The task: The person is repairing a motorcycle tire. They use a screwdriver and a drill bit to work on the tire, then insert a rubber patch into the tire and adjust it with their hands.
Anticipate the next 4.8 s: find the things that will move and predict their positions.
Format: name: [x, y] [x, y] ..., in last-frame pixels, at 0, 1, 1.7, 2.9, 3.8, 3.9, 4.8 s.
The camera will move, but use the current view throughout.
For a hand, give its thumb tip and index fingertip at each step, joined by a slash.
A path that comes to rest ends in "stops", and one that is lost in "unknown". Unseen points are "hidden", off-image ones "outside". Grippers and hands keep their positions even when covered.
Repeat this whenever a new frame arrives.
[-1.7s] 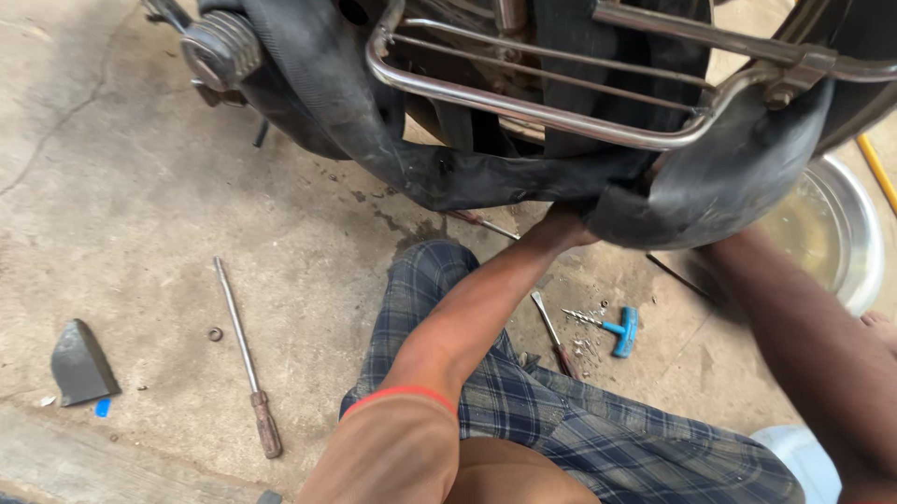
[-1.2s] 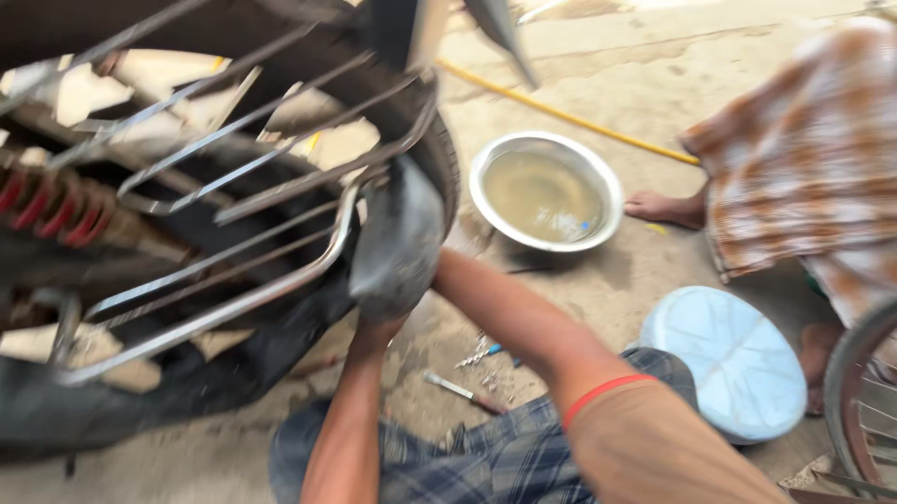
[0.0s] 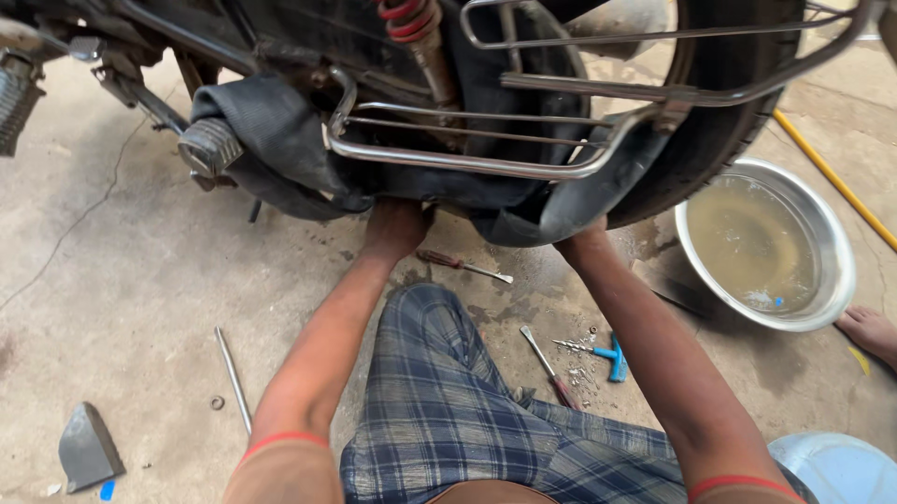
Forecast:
black rubber inner tube: [469, 193] [445, 223] [460, 247] [480, 244] [480, 237] [475, 242] [474, 250]
left hand: [434, 213]/[424, 189] [440, 201]/[435, 188] [465, 219]/[464, 211] [393, 172]/[405, 167] [391, 172]/[404, 165] [390, 172]/[403, 166] [387, 136]/[404, 128]
right hand: [529, 200]/[541, 179] [519, 212]/[529, 187] [512, 218]/[527, 193] [727, 247]/[694, 252] [602, 214]/[592, 193] [580, 213]/[569, 196] [650, 163]/[626, 152]

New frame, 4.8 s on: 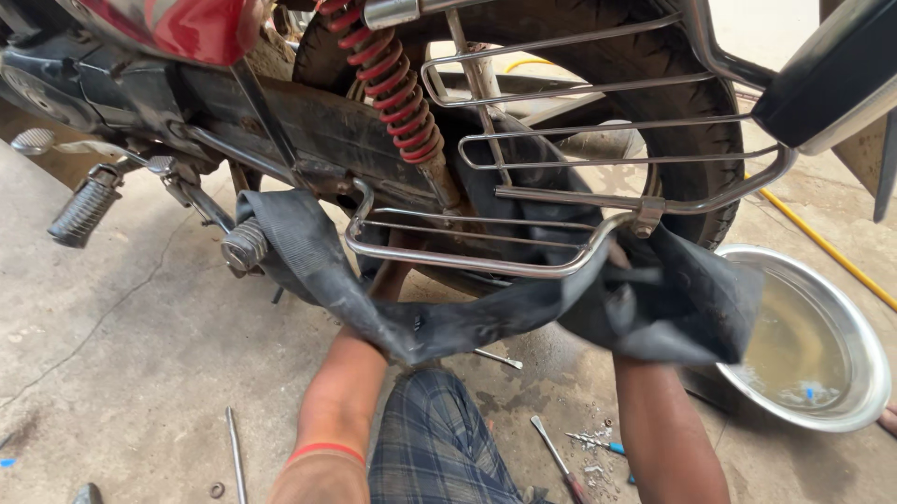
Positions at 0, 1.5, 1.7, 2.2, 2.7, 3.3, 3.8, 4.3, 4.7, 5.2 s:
black rubber inner tube: [484, 315] [483, 299] [468, 315] [426, 279] [420, 280] [426, 269] [418, 264] [444, 279] [459, 285] [456, 286]
motorcycle wheel with black tire: [698, 175] [698, 175] [698, 175] [624, 196] [582, 194] [553, 186] [562, 189] [600, 189] [651, 167] [676, 185]
left hand: [406, 213]/[421, 206] [440, 272]/[441, 259] [435, 296]/[433, 278] [398, 269]/[385, 250] [450, 301]/[447, 275] [468, 320]/[466, 293] [451, 288]/[447, 266] [496, 307]/[495, 277] [538, 307]/[537, 273] [541, 315]/[539, 275]
right hand: [636, 237]/[613, 227] [602, 265]/[589, 243] [600, 246]/[598, 224] [500, 280]/[493, 271] [518, 253]/[522, 247] [519, 282]/[515, 265] [514, 257]/[506, 253] [532, 266]/[520, 253] [542, 329]/[559, 302] [614, 210]/[595, 194]

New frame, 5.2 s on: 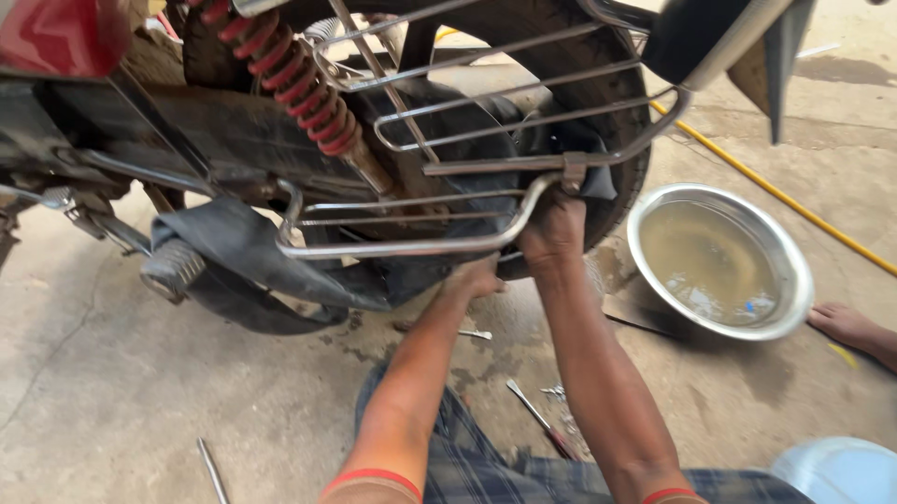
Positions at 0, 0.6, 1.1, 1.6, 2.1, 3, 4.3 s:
black rubber inner tube: [413, 273] [408, 285] [388, 277] [378, 287] [378, 284] [402, 269] [377, 264]
motorcycle wheel with black tire: [614, 140] [613, 185] [596, 174] [595, 190] [596, 185] [587, 165] [611, 169]
left hand: [504, 287]/[497, 247] [508, 290]/[506, 248] [365, 268]/[328, 237] [365, 278]/[331, 243] [367, 280]/[333, 242] [475, 281]/[467, 259] [546, 262]/[541, 220]
right hand: [558, 173]/[537, 159] [502, 160]/[500, 142] [497, 266]/[506, 255] [486, 255]/[488, 261] [486, 271]/[499, 268] [509, 247]/[515, 249] [461, 262]/[459, 256]

